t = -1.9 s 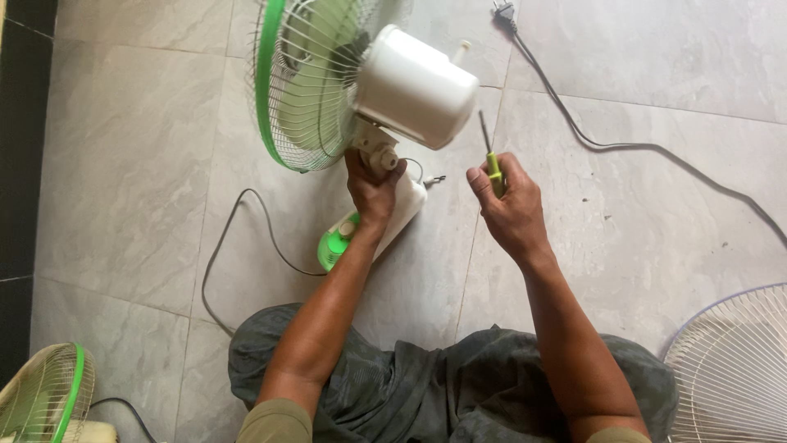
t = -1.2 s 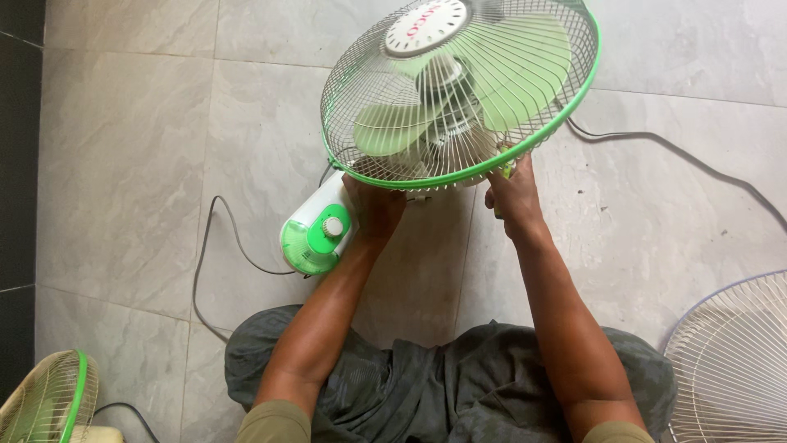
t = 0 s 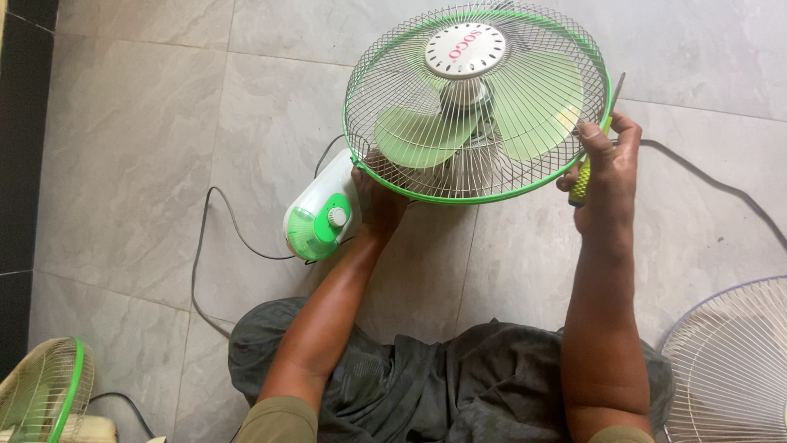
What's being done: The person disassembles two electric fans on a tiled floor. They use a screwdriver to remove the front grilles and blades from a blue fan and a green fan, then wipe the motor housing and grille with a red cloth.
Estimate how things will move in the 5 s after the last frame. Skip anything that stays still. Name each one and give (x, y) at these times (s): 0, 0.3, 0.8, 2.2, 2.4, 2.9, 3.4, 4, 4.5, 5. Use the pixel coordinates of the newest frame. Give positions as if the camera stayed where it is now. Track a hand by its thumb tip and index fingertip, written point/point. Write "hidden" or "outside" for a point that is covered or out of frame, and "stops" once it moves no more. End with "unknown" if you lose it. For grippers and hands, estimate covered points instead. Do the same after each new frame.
green and white electric fan: (445, 133) (453, 131) (458, 151) (450, 140) (451, 140) (451, 138) stops
yellow-green screwdriver: (599, 141) (614, 146) (615, 188) (432, 242) (431, 241) (435, 238) (434, 238) (436, 236) (437, 232) (431, 238)
green plastic rim ring: (477, 107) (484, 107) (486, 135) (477, 103) (478, 104) (479, 102) (480, 101) (478, 100) stops
wire front grille with SOGO badge: (472, 80) (480, 79) (495, 120) (483, 85) (484, 84) (485, 82) (486, 81) (484, 80) stops
pale green three-blade propeller: (467, 101) (474, 103) (488, 129) (477, 105) (478, 104) (479, 102) (480, 101) (478, 100) stops
left hand: (411, 175)/(405, 159) (393, 171)/(397, 151) (376, 163)/(388, 151) (363, 141)/(381, 132) stops
right hand: (589, 128)/(603, 112) (610, 144)/(614, 111) (617, 183)/(620, 144) (433, 256)/(436, 241) (434, 255)/(437, 241) (444, 248)/(440, 244) (444, 250)/(440, 245) (452, 244)/(449, 243) (444, 247)/(456, 238) (436, 254)/(450, 245)

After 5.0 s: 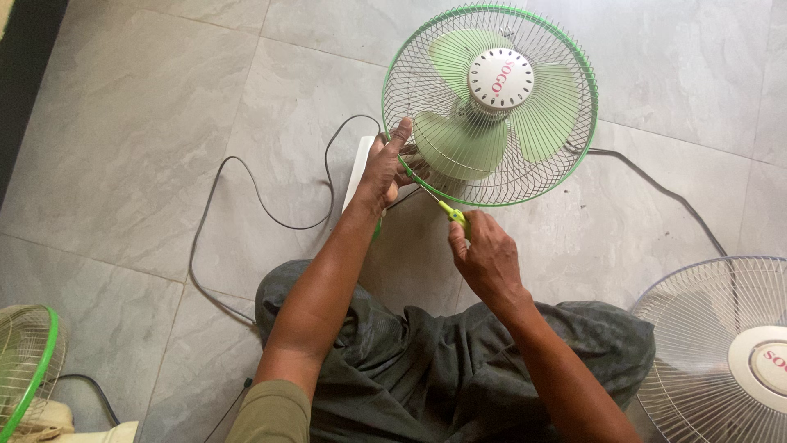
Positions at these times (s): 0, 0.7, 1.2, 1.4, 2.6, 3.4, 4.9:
yellow-green screwdriver: (449, 210) (448, 209) (449, 207) (449, 206) (447, 203) (446, 205) (615, 146)
right hand: (453, 225)/(465, 217) (459, 225)/(458, 211) (455, 220)/(457, 208) (454, 224)/(462, 209) (456, 215)/(460, 210) (450, 218)/(457, 207) (590, 148)/(589, 152)

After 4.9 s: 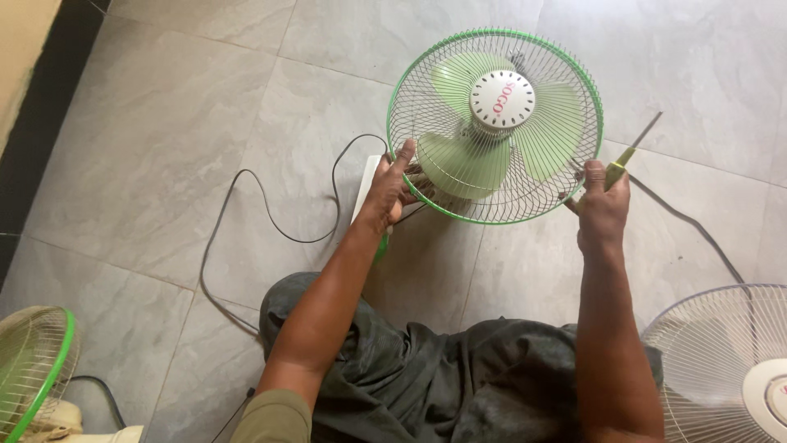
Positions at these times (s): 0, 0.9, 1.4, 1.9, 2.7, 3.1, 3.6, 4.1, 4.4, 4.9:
green and white electric fan: (470, 150) (474, 163) (465, 163) (460, 164) (467, 165) (467, 158) (473, 150) (481, 150) stops
yellow-green screwdriver: (621, 162) (629, 178) (620, 179) (615, 180) (492, 193) (443, 206) (427, 211) (445, 196) (440, 199) (436, 200)
green plastic rim ring: (494, 127) (504, 148) (495, 145) (491, 150) (497, 149) (495, 143) (500, 129) (509, 128) stops
wire front grille with SOGO badge: (499, 112) (511, 146) (501, 145) (493, 146) (507, 145) (505, 135) (516, 113) (530, 114) stops
pale green three-blade propeller: (493, 124) (502, 148) (493, 148) (486, 150) (497, 150) (496, 143) (506, 123) (517, 124) stops
left hand: (408, 141)/(407, 148) (401, 162)/(394, 161) (389, 154)/(387, 153) (381, 153)/(377, 159) (395, 147)/(392, 156) (394, 147)/(389, 158) (397, 143)/(403, 148) (437, 176)/(421, 146) (444, 183)/(421, 138) (446, 176)/(429, 152)
right hand: (595, 164)/(595, 167) (598, 175)/(602, 181) (593, 182)/(594, 188) (587, 186)/(598, 188) (494, 192)/(493, 186) (452, 207)/(456, 197) (438, 198)/(449, 193) (457, 197)/(469, 192) (453, 201)/(465, 193) (451, 197)/(465, 197)

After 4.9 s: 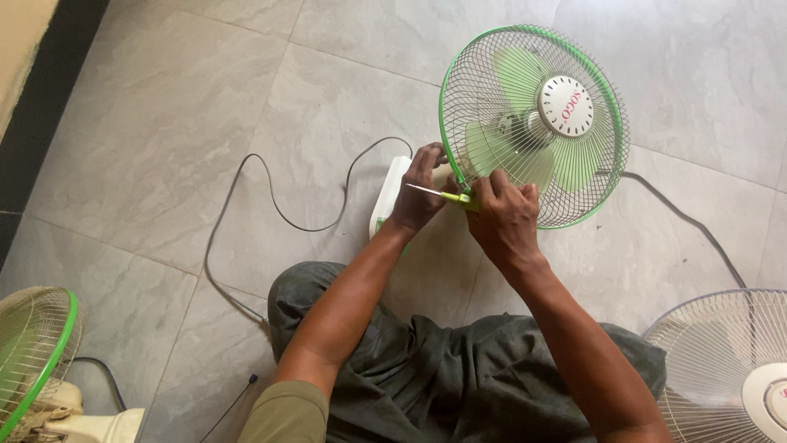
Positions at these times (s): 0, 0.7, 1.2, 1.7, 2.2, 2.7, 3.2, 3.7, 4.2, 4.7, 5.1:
green and white electric fan: (498, 148) (494, 145) (490, 145) (488, 155) (487, 157) (488, 157) (490, 159) (488, 158) (485, 155) (473, 155) (458, 162)
yellow-green screwdriver: (451, 197) (436, 193) (623, 139) (743, 222) (671, 198) (669, 184) (654, 183) (667, 180) (688, 191) (740, 219) outside
green plastic rim ring: (531, 128) (525, 122) (554, 117) (616, 165) (606, 193) stops
wire front grille with SOGO badge: (551, 116) (545, 108) (547, 116) (545, 145) (544, 169) (551, 163) (542, 173) (539, 156) (558, 127) (673, 98) outside
pale green three-blade propeller: (537, 126) (532, 118) (534, 124) (529, 150) (523, 161) (526, 158) (525, 163) (521, 160) (518, 154) (506, 152) (488, 163)
white blade cap nut: hidden hidden hidden hidden hidden hidden hidden hidden hidden (507, 152) (488, 163)
left hand: (461, 173)/(445, 149) (457, 171)/(442, 150) (452, 170)/(436, 144) (427, 170)/(426, 145) (418, 168)/(425, 147) (431, 157)/(435, 133) (425, 158)/(433, 145) (423, 170)/(425, 141) (416, 145)/(421, 130) (414, 153)/(424, 157) (397, 162)/(400, 170)
right hand: (466, 194)/(481, 195) (454, 187)/(468, 181) (615, 131)/(614, 133) (703, 220)/(698, 222) (636, 192)/(627, 191) (626, 174)/(622, 169) (610, 177)/(615, 171) (613, 174)/(619, 165) (657, 180)/(644, 173) (722, 199)/(717, 199) outside/(781, 216)

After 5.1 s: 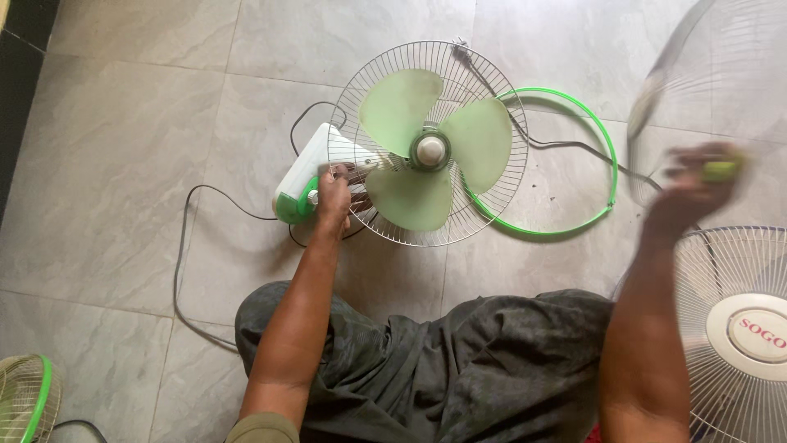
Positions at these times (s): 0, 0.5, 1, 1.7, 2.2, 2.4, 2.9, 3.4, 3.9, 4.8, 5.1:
yellow-green screwdriver: (721, 169) (531, 194) (524, 206) (515, 167) stops
wire front grille with SOGO badge: (726, 98) (567, 167) stops
pale green three-blade propeller: (430, 150) (435, 161) (434, 160) (436, 161) (433, 166) (433, 164) (435, 164) (436, 160) (434, 162) (430, 154) (430, 154)
white blade cap nut: (430, 150) (435, 163) (434, 162) (435, 164) (432, 167) (430, 167) (432, 164) (433, 160) (430, 163) (428, 154) (430, 152)
left hand: (341, 166)/(347, 173) (343, 162)/(347, 157) (342, 165)/(343, 157) (395, 163)/(385, 170) (389, 158)/(392, 174) (389, 159)/(394, 175) (390, 161)/(395, 175) (390, 159)/(396, 175) (383, 158)/(393, 172) stops
right hand: (711, 160)/(703, 152) (532, 205)/(538, 202) (521, 211)/(535, 210) (416, 168)/(439, 158) (434, 183)/(423, 180) (422, 178)/(440, 169) (437, 181)/(430, 170) (431, 171)/(439, 163) (429, 172)/(438, 167) (428, 164)/(434, 144) (422, 150)/(451, 166)

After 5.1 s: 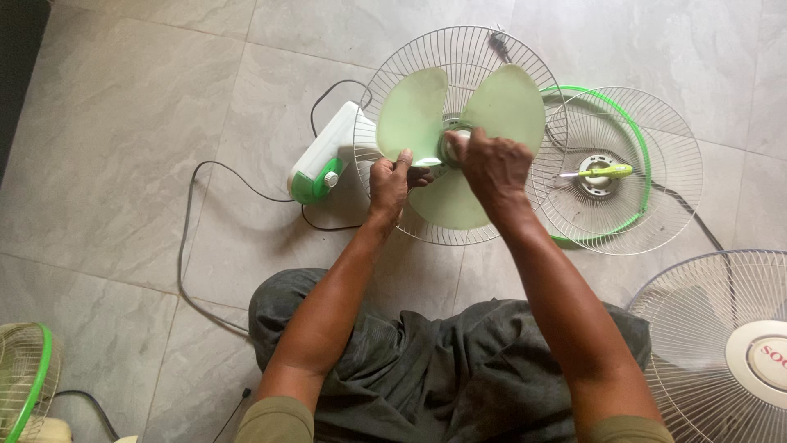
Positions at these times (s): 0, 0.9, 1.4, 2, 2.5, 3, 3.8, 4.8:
white blade cap nut: (460, 141) (462, 135) (461, 135) (460, 136) (463, 138) (461, 137) (585, 181) (568, 208)
left hand: (408, 147)/(420, 163) (407, 144)/(421, 156) (407, 146)/(423, 159) (407, 147)/(421, 158) (407, 144)/(420, 156) (406, 145)/(419, 157) (405, 143)/(419, 152) (370, 142)/(355, 131)
right hand: (452, 139)/(480, 159) (450, 153)/(479, 167) (450, 144)/(474, 137) (446, 154)/(468, 132) (449, 146)/(479, 136) (447, 148)/(467, 120) (578, 177)/(599, 179) (480, 170)/(475, 174)

